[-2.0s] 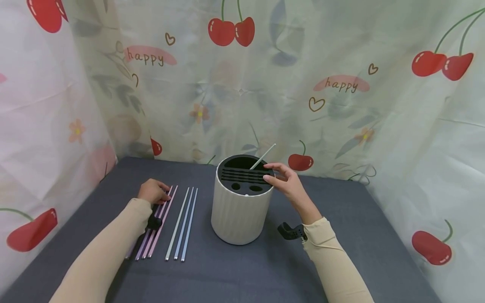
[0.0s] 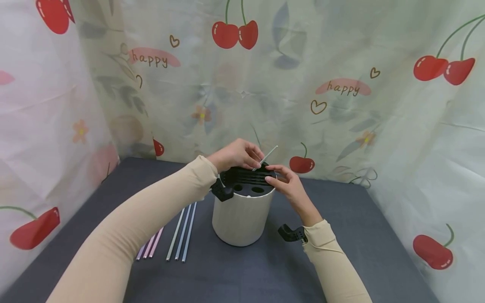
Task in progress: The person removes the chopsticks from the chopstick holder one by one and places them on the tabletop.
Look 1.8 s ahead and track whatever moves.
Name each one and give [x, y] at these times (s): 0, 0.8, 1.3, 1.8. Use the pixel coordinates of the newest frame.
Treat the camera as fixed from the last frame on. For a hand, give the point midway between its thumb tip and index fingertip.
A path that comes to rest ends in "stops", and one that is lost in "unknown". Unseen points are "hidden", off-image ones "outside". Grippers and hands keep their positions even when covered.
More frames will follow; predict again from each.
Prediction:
pale green chopstick: [264, 160] [186, 108] [173, 198] [172, 220]
left hand: [262, 162] [184, 83] [182, 169] [184, 194]

